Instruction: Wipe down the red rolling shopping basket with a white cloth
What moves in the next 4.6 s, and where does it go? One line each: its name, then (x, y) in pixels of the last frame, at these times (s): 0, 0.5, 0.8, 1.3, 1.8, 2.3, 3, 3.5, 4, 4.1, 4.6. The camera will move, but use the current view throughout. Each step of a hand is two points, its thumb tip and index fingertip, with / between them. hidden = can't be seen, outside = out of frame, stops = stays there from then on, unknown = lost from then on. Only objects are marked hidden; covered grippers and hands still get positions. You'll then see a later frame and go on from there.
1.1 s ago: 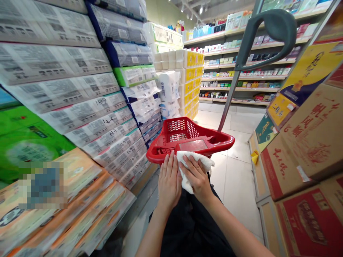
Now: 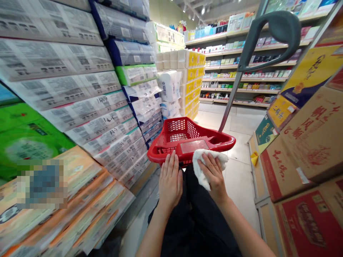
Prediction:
white cloth: (208, 165) (194, 167) (198, 165) (221, 155) (194, 164) (207, 161) (200, 162) (200, 164) (221, 158) (220, 158) (196, 164)
right hand: (204, 171)/(199, 160) (186, 173)/(180, 160) (193, 170)/(184, 160) (214, 160)/(213, 147) (183, 170)/(179, 156) (202, 167)/(196, 155) (191, 168)/(187, 155) (195, 170)/(188, 158) (214, 163)/(212, 152) (213, 164)/(212, 152) (187, 170)/(182, 158)

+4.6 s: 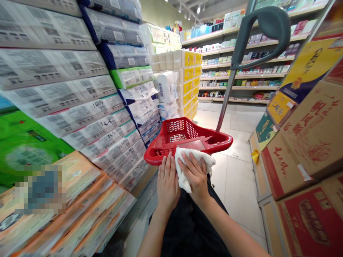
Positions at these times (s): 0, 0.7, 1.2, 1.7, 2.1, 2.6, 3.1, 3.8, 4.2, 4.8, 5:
white cloth: (192, 166) (214, 158) (202, 160) (197, 164) (217, 158) (207, 159) (193, 165) (213, 157) (190, 165) (209, 160) (217, 157)
right hand: (184, 172)/(178, 160) (209, 164)/(204, 153) (193, 167)/(188, 154) (192, 170)/(184, 158) (212, 163)/(208, 152) (199, 166)/(194, 153) (188, 172)/(179, 160) (207, 162)/(204, 150) (181, 172)/(175, 159) (204, 166)/(198, 154) (211, 163)/(208, 152)

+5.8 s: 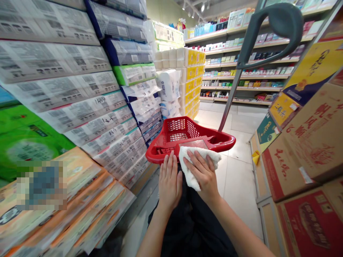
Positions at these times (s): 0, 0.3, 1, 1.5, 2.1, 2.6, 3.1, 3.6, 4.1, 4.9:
white cloth: (197, 164) (218, 157) (194, 165) (221, 159) (195, 163) (202, 162) (219, 157) (195, 164) (210, 162) (193, 165)
right hand: (191, 171)/(184, 158) (211, 164)/(208, 152) (185, 173)/(180, 160) (215, 166)/(211, 154) (186, 170)/(181, 157) (195, 169)/(189, 157) (213, 163)/(211, 151) (185, 172)/(178, 159) (205, 169)/(199, 157) (184, 172)/(178, 159)

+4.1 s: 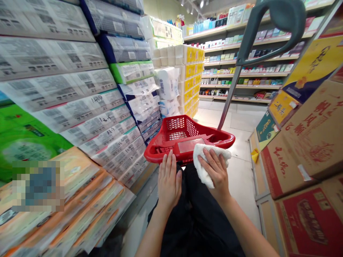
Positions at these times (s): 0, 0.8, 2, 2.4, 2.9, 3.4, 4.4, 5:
white cloth: (210, 161) (192, 164) (205, 158) (201, 165) (216, 159) (193, 164) (202, 160) (207, 161)
right hand: (205, 168)/(199, 156) (183, 171)/(177, 158) (196, 165)/(192, 151) (195, 172)/(188, 160) (210, 165)/(207, 152) (184, 172)/(177, 159) (193, 168)/(188, 155) (201, 167)/(195, 156)

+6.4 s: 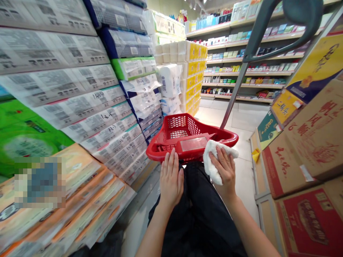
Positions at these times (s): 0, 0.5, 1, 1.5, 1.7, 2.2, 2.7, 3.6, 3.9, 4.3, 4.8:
white cloth: (218, 158) (197, 162) (208, 160) (213, 158) (197, 163) (217, 156) (217, 153) (204, 166) (221, 159) (206, 163) (222, 158)
red rolling shopping basket: (189, 138) (189, 138) (189, 138) (189, 139) (189, 139) (189, 139) (186, 139) (180, 139) stops
left hand: (180, 170)/(177, 153) (180, 170)/(177, 154) (181, 170)/(177, 153) (181, 170)/(178, 153) (179, 170)/(177, 153) (181, 169)/(178, 153) (173, 169)/(170, 155) (183, 164)/(184, 146) (182, 163)/(184, 146) (185, 162)/(188, 146) (187, 161)/(189, 145)
right hand: (213, 165)/(209, 153) (189, 171)/(185, 157) (204, 167)/(197, 155) (204, 166)/(202, 152) (188, 171)/(183, 156) (210, 162)/(205, 151) (211, 158)/(204, 147) (198, 172)/(191, 158) (218, 165)/(219, 150) (197, 171)/(192, 156) (221, 163)/(223, 149)

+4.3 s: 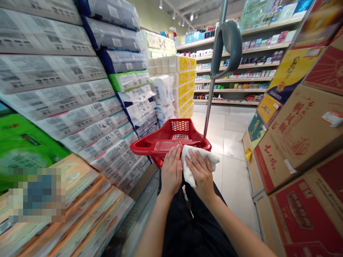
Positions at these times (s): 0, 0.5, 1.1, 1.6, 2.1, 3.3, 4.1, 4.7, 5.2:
white cloth: (198, 162) (212, 156) (199, 161) (212, 157) (198, 163) (211, 158) (211, 159) (197, 160) (211, 154)
right hand: (191, 170)/(185, 156) (212, 161)/(211, 148) (191, 167)/(185, 155) (208, 161)/(211, 149) (191, 170)/(185, 158) (209, 162)/(210, 149) (207, 165)/(204, 153) (188, 167)/(183, 154) (208, 158)/(208, 146)

